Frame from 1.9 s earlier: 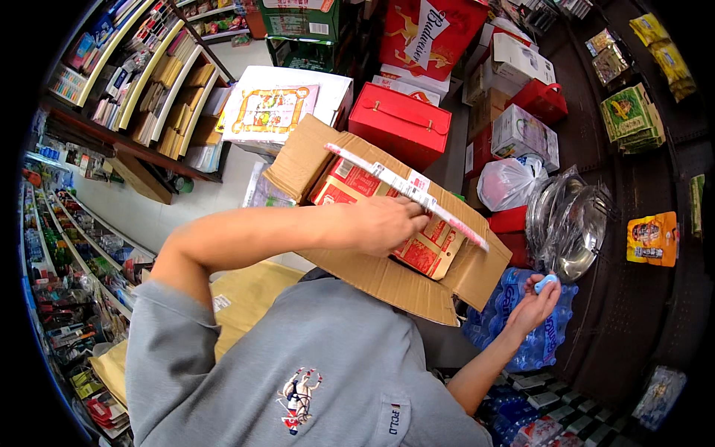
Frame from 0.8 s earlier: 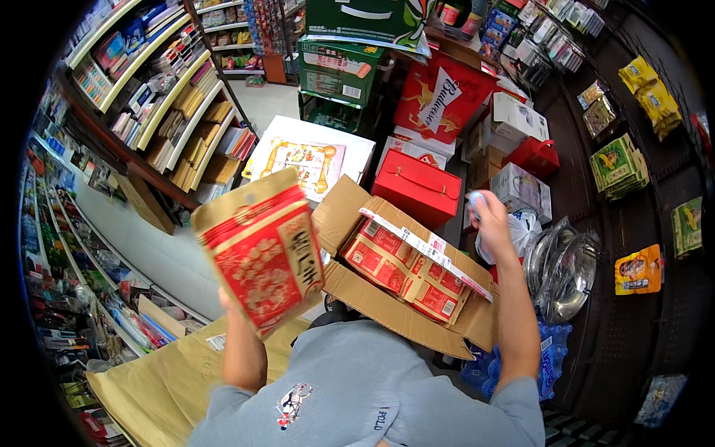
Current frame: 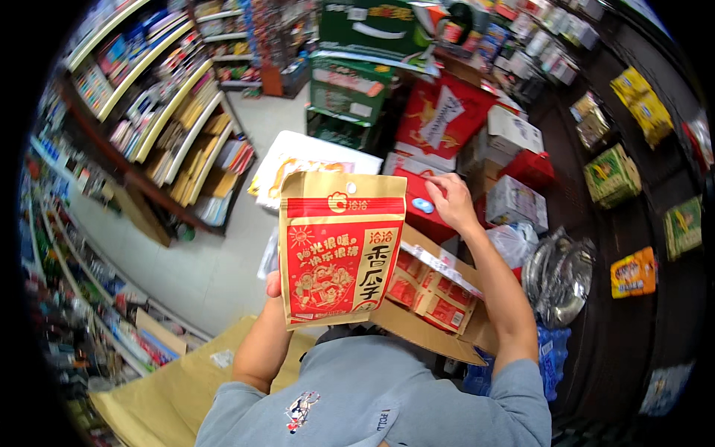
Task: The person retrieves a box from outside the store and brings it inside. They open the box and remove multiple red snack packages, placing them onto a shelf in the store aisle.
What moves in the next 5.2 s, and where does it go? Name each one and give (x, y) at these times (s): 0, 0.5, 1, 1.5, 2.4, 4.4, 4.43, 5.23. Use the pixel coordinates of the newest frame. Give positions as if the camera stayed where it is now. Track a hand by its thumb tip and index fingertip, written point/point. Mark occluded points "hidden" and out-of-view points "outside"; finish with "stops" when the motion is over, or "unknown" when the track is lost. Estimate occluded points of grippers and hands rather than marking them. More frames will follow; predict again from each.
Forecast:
open cardboard box: (430, 293) (430, 293) (430, 293) (430, 293) (430, 293) (400, 278) (398, 276) (412, 277)
red and tan snack bag: (341, 248) (604, 253) (686, 296) (692, 293) stops
left hand: (279, 255)/(334, 226) (413, 191)/(447, 194) (449, 226)/(457, 225) (462, 250)/(466, 247) (404, 273)/(403, 270) (404, 322)/(401, 319) (405, 318)/(402, 315) (381, 291)/(408, 245)
right hand: (431, 186)/(426, 177) (612, 269)/(606, 252) unknown

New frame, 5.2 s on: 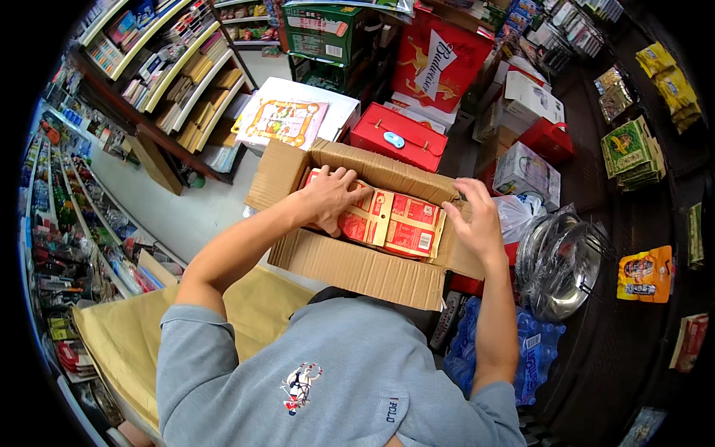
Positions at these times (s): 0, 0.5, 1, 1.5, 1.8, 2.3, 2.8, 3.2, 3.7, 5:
red and tan snack bag: hidden (393, 175) (452, 161) (487, 113) (502, 114) (559, 123) (568, 155) (561, 173) (563, 168) (566, 185)
left hand: (333, 231)/(368, 187) (348, 163)/(398, 157) (436, 135)/(438, 136) (436, 59)/(453, 76) (429, 57)/(446, 67) (503, 54)/(511, 74) (501, 170)/(501, 149) (497, 180)/(496, 178) (503, 177)/(504, 149) (490, 158)/(481, 160)
right hand: (448, 205)/(456, 186) (462, 145)/(441, 146) (497, 177)/(495, 188) (559, 160)/(530, 136) (507, 191)/(502, 183) (577, 182)/(568, 132) (611, 174)/(603, 152) (609, 176)/(600, 155) (611, 186)/(603, 161) (614, 216)/(608, 202)

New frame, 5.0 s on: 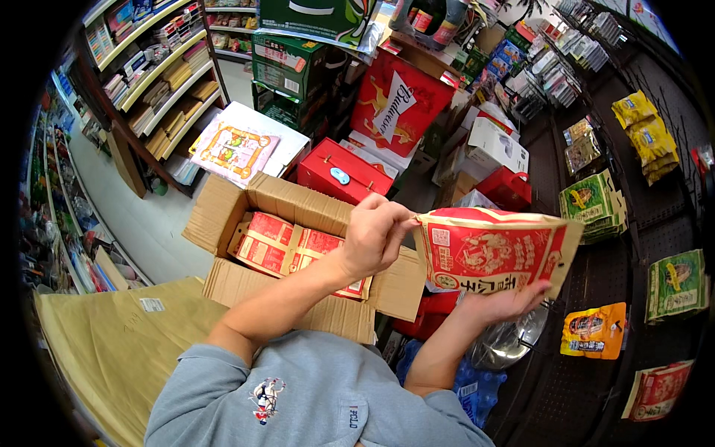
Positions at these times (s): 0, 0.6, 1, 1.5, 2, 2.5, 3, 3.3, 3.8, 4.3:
red and tan snack bag: (497, 253) (500, 248) (492, 243) (482, 227) (562, 127) (655, 146) (655, 146) (669, 192) (663, 182) (663, 182)
left hand: (415, 221)/(404, 222) (412, 249)/(404, 246) (405, 247)/(399, 237) (427, 269)/(439, 198) (432, 166)/(440, 154) (365, 266)/(366, 238) (345, 282)/(343, 257) (345, 285)/(340, 263) (308, 257)/(306, 232) (298, 269)/(309, 242)
right hand: (551, 285)/(549, 267) (567, 260)/(561, 242) (550, 244)/(542, 230) (501, 204)/(494, 205) (533, 172)/(538, 163) (655, 153)/(654, 158) (656, 152)/(657, 164) (666, 198)/(666, 220) (594, 130)/(609, 125) (357, 284)/(360, 271)

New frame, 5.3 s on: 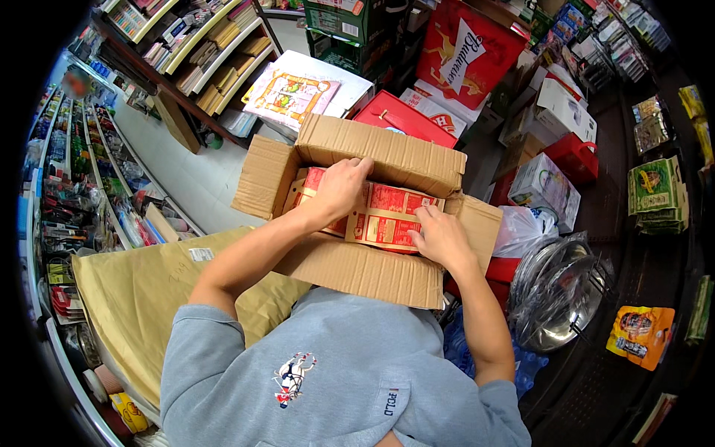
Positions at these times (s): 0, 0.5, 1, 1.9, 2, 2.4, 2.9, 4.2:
red and tan snack bag: (391, 216) (401, 206) (496, 121) (473, 176) (460, 171) (481, 180) (477, 177) hidden
left hand: (359, 182)/(363, 171) (411, 151)/(400, 141) (345, 122)/(355, 123) (386, 142)/(408, 148) (375, 143)/(403, 149) (407, 135)/(419, 123) (458, 118)/(458, 134) (389, 157)/(397, 153)
right hand: (411, 231)/(423, 218) (427, 214)/(444, 209) (537, 130)/(537, 127) (545, 156)/(525, 156) (535, 146)/(526, 147) (515, 169)/(504, 169) (532, 173)/(522, 168) unknown

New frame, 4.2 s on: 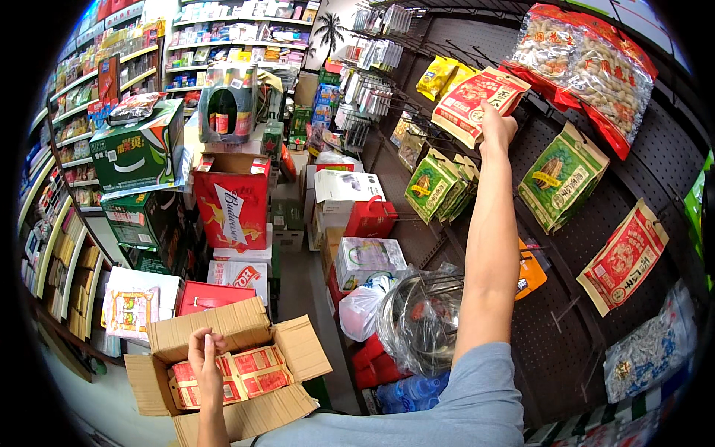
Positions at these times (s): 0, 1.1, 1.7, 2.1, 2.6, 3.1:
red and tan snack bag: hidden (203, 384) (203, 384) (207, 385) (191, 388) (170, 362)
left hand: (206, 336)/(211, 330) (173, 352)/(172, 350) (214, 402)/(210, 357) (210, 394)/(197, 361) (188, 385)/(186, 391) (193, 373)/(174, 354)
right hand: (484, 102)/(489, 109) (403, 150)/(421, 137) (247, 369)/(241, 363) (220, 376)/(219, 355) (221, 378)/(217, 367) (232, 415)/(219, 403)

